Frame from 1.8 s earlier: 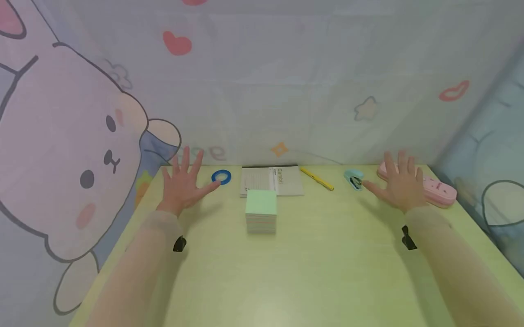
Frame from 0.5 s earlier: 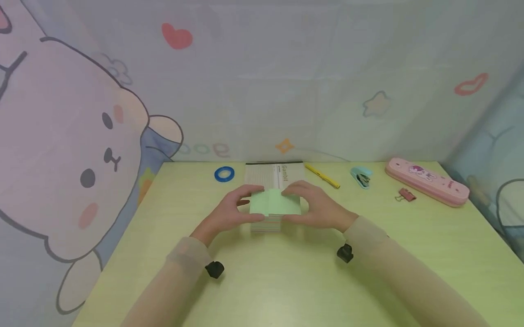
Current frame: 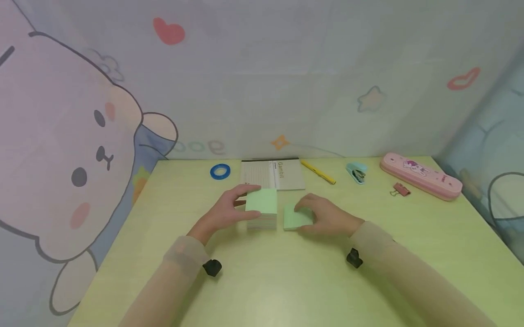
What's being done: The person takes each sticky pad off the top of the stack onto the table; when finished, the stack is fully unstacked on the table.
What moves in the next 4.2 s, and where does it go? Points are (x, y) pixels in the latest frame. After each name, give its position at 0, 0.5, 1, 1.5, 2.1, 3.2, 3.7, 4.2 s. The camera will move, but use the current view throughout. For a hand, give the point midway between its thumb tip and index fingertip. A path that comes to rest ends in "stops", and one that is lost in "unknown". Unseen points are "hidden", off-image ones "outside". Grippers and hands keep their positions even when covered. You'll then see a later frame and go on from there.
green sticky pad: (261, 201) (261, 201) (261, 201) (261, 201) (286, 200) (321, 217) stops
right hand: (293, 216) (289, 218) (288, 218) (268, 198) (279, 199) (313, 216) (306, 208) (255, 202)

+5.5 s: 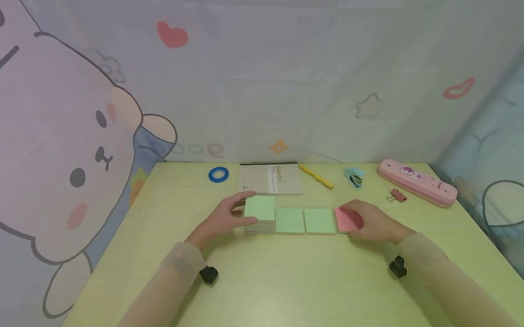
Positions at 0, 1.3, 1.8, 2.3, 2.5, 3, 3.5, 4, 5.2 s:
green sticky pad: (260, 208) (260, 208) (260, 208) (260, 207) (268, 207) (321, 205) (370, 213) (378, 222) (378, 223)
right hand: (338, 216) (319, 204) (268, 204) (259, 205) (266, 204) (315, 201) (359, 208) (366, 217) (353, 203)

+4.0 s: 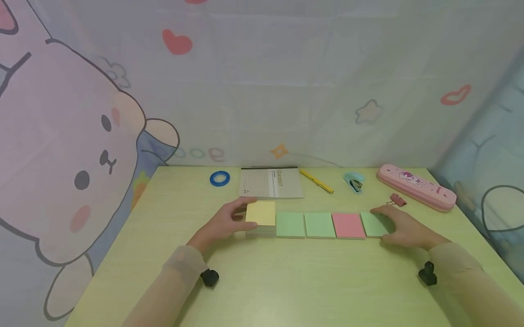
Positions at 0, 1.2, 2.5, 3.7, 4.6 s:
yellow sticky pad: (260, 213) (260, 213) (277, 214) (266, 257) (260, 254)
right hand: (366, 221) (353, 207) (276, 212) (276, 254) (271, 254)

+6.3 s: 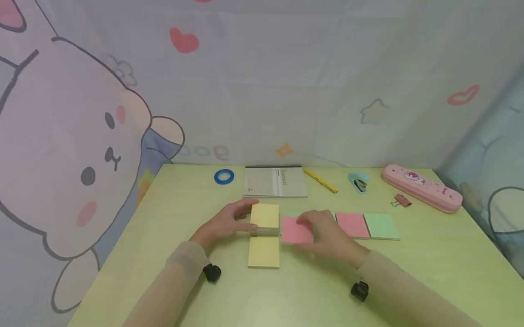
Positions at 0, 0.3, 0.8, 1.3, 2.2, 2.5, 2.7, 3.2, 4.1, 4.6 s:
pink sticky pad: (297, 230) (306, 249) (301, 254) (298, 252) stops
yellow sticky pad: (264, 215) (264, 215) (264, 215) (264, 215) (264, 215) (264, 215) (264, 215) (265, 216) (312, 231) (333, 255)
right hand: (292, 229) (299, 248) (298, 254) (295, 254) (295, 254) (295, 254) (291, 245) (261, 214) (302, 232) (325, 255)

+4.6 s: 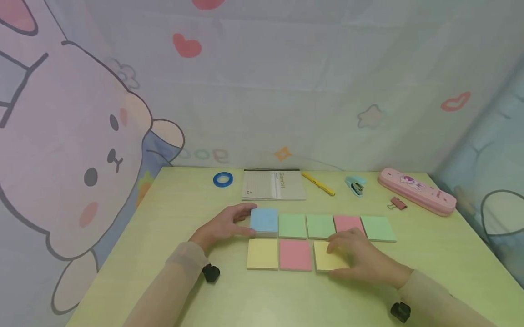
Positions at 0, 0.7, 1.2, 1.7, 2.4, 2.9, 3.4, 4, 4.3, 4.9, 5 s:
blue sticky pad: (264, 220) (264, 220) (264, 220) (264, 220) (263, 219) (287, 222) (344, 238) (361, 253) (361, 259) stops
right hand: (323, 256) (318, 254) (319, 255) (300, 230) (256, 217) (280, 219) (332, 233) (348, 248) (349, 254) (345, 246) (343, 241)

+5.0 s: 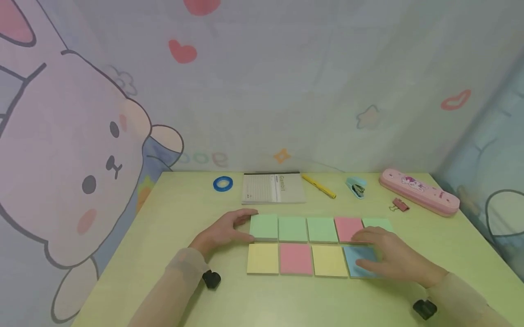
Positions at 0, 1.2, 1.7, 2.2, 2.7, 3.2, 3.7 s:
green sticky pad: (264, 226) (263, 225) (301, 225) (370, 235) (404, 258) (398, 262) (396, 261)
right hand: (344, 244) (261, 222) (296, 221) (360, 233) (394, 257) (392, 263) (390, 263)

